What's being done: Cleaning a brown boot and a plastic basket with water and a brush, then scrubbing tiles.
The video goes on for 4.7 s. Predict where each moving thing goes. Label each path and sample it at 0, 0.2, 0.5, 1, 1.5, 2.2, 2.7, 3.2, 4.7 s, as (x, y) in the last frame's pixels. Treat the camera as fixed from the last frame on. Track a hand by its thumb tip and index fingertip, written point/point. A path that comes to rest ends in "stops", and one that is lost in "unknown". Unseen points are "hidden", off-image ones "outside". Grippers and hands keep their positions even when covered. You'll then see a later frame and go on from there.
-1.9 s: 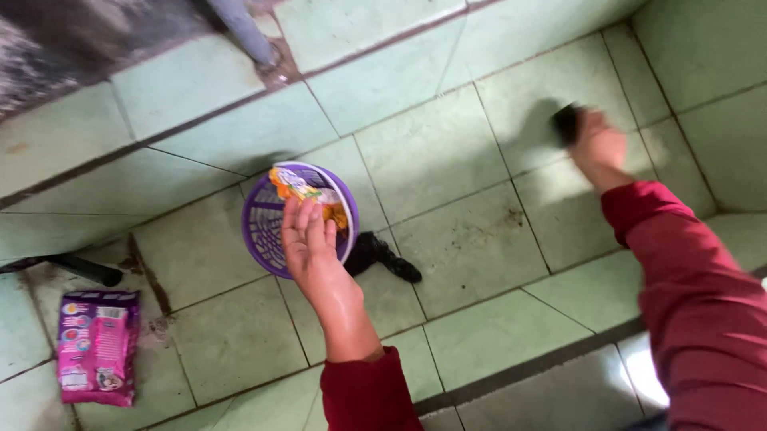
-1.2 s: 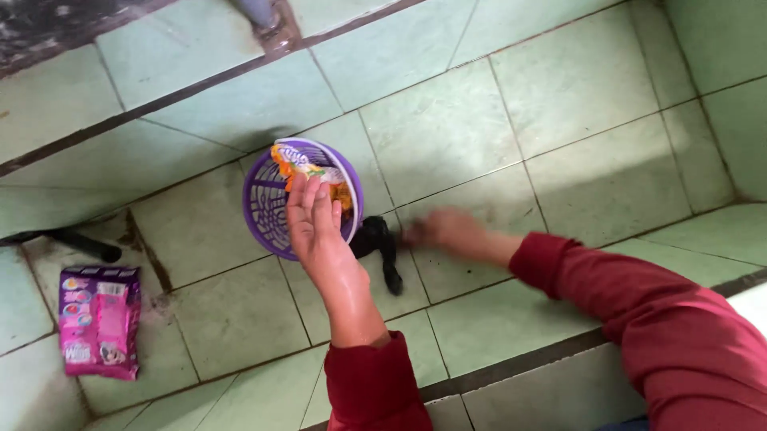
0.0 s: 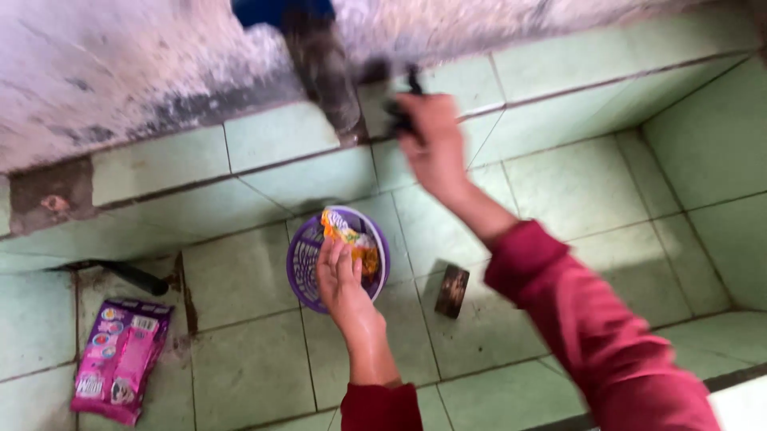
black wet cloth: (404, 108) (357, 96) (538, 32) (456, 53) (449, 37) (491, 22) (623, 121) (396, 229) (623, 195)
left hand: (342, 250)/(328, 238) (340, 256)/(327, 242) (340, 255)/(328, 242) (343, 255)/(330, 242) (342, 256)/(330, 243) (347, 254)/(334, 243) (347, 258)/(334, 244) (358, 262)/(346, 248) (423, 251)/(407, 231)
right hand: (404, 137)/(398, 104) (393, 125)/(391, 108) (514, 65)/(526, 42) (453, 90)/(452, 59) (444, 76)/(451, 41) (475, 60)/(486, 25) (606, 124)/(651, 111) (413, 237)/(406, 213) (596, 209)/(594, 203)

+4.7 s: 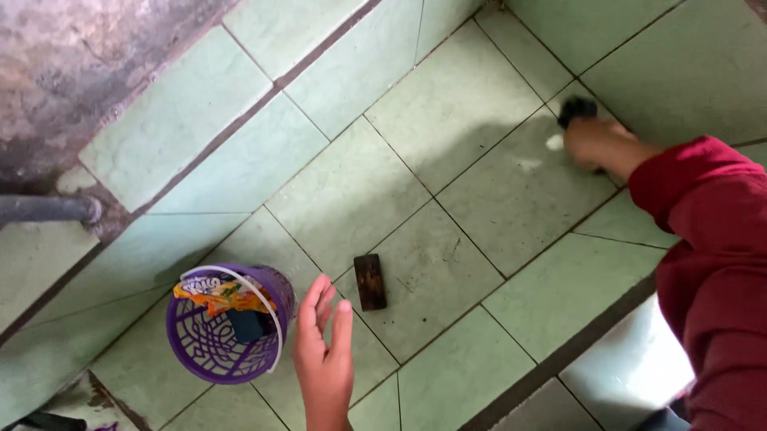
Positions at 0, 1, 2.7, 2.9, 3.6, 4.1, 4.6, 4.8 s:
dark wooden scrub brush: (370, 281) (370, 281) (504, 51) (528, 31) (522, 84) (473, 145) (439, 174) (416, 256)
black wet cloth: (578, 115) (344, 210) stops
left hand: (343, 304)/(321, 278) (350, 298)/(321, 274) (366, 284)/(340, 263) (379, 276)/(352, 255) (381, 267)/(357, 245) (384, 263)/(357, 239) (358, 256)/(329, 236) (356, 244)/(327, 222)
right hand: (551, 140)/(547, 132) (363, 271)/(361, 254) (507, 69)/(514, 58) (525, 55)/(531, 21) (514, 120)/(506, 98) (487, 169)/(463, 155) (431, 191)/(436, 195) (437, 251)/(411, 260)

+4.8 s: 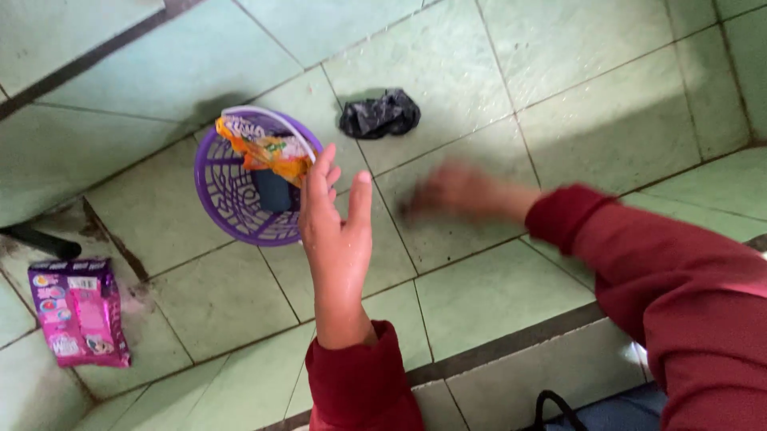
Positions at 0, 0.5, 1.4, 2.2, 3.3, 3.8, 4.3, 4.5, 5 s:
dark wooden scrub brush: (422, 202) (499, 243) (472, 250) (401, 215) outside outside outside outside outside
left hand: (363, 177)/(330, 147) (362, 179)/(329, 149) (357, 167)/(324, 138) (354, 164)/(319, 136) (295, 179)/(281, 162) (291, 177)/(279, 163) (292, 183)/(283, 169) (300, 184)/(291, 167) (303, 174)/(296, 158)
right hand: (443, 201)/(414, 207) (495, 244)/(482, 244) (483, 263)/(455, 248) (410, 208)/(411, 205) outside outside outside (372, 14)/outside outside

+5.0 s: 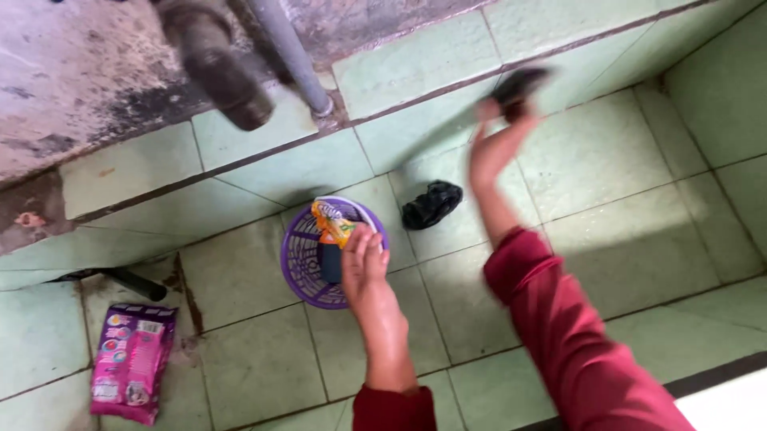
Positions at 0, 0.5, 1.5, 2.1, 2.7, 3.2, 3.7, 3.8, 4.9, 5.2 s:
dark wooden scrub brush: (518, 90) (510, 78) (409, 180) (520, 129) (499, 172) (510, 342) stops
black wet cloth: (431, 205) (431, 205) (431, 205) (431, 205) (431, 205) (431, 205) (414, 214) (412, 232) outside outside
left hand: (371, 243)/(365, 228) (370, 241)/(363, 226) (375, 238)/(368, 222) (372, 236)/(364, 219) (370, 235)/(362, 219) (345, 238)/(330, 227) (342, 230)/(324, 220) (349, 226)/(333, 215) (225, 66)/outside (213, 38)/(149, 8)
right hand: (481, 114)/(515, 104) (469, 106)/(490, 99) (394, 207)/(376, 186) (513, 143)/(516, 127) (491, 194)/(482, 176) (444, 217)/(445, 195) (418, 191)/(419, 199) (414, 179)/(415, 195) (296, 210)/(284, 165) (293, 184)/(294, 168)

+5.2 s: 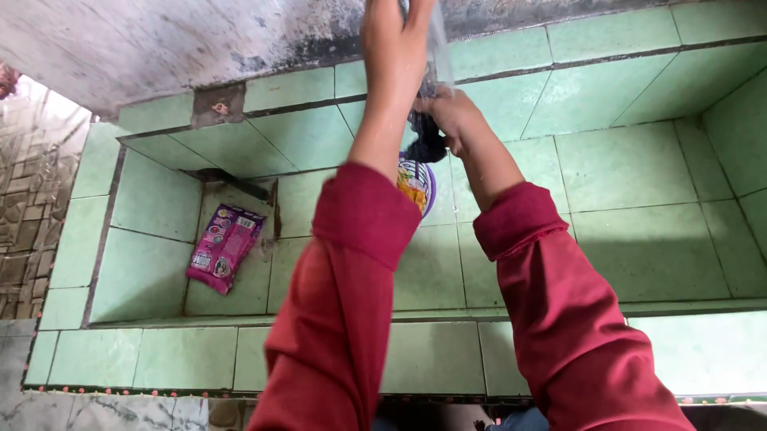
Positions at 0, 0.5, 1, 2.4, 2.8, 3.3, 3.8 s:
black wet cloth: (425, 132) (444, 142) (463, 181) (461, 165) (470, 167) (476, 162) (458, 161)
left hand: outside (415, 177)/(441, 177) (437, 166)/(449, 173) (430, 161)/(447, 153) (417, 164)/(415, 157) (430, 170)/(443, 174) (429, 152)/(442, 144)
right hand: (415, 101)/(414, 99) (434, 136)/(435, 118) (437, 171)/(447, 178) (469, 147)/(471, 145) (463, 155)/(456, 140) (500, 127)/(475, 159) (456, 162)/(450, 149)

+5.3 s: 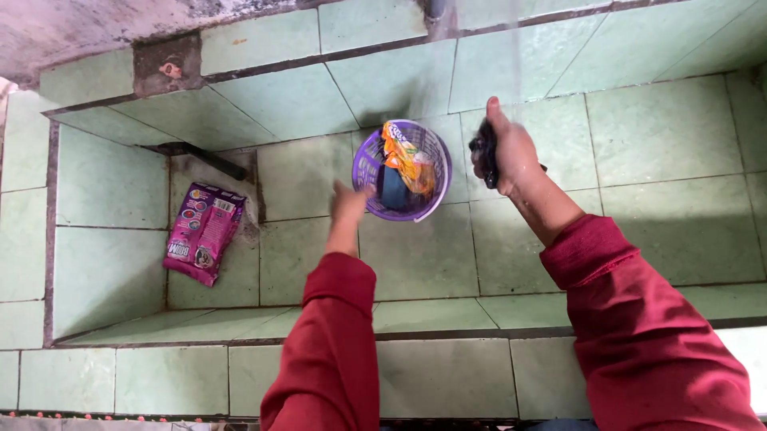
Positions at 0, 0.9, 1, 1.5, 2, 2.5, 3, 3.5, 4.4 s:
dark wooden scrub brush: (539, 169) (539, 169) (539, 169) (539, 169) (491, 156) (391, 167) (391, 142) (379, 139) (360, 91)
black wet cloth: (485, 153) (490, 180) (490, 182) (492, 192) (492, 192) (492, 192) (492, 192) (492, 192) (488, 126)
purple plastic basket: (401, 171) (423, 183) (411, 176) (394, 174) (400, 177) (407, 156) (362, 147) (344, 123) (376, 149)
orange and white detergent sachet: (409, 159) (466, 164) (483, 170) (536, 203) (528, 193) stops
blue scrub brush: (393, 187) (414, 179) (435, 173) (534, 148) (546, 147) stops
left hand: (373, 183)/(336, 176) (398, 189)/(398, 159) (388, 182)/(379, 148) (380, 181)/(381, 153) (391, 188)/(371, 156) (410, 194)/(382, 156) (397, 203)/(369, 153) (397, 198)/(369, 145) (398, 203)/(366, 162)
right hand: (493, 99)/(481, 134) (431, 192)/(408, 163) (439, 181)/(419, 153) (509, 154)/(523, 129) (512, 155)/(527, 136) (441, 176)/(441, 162) (440, 180)/(428, 157) (420, 179)/(410, 163) (484, 155)/(492, 130)

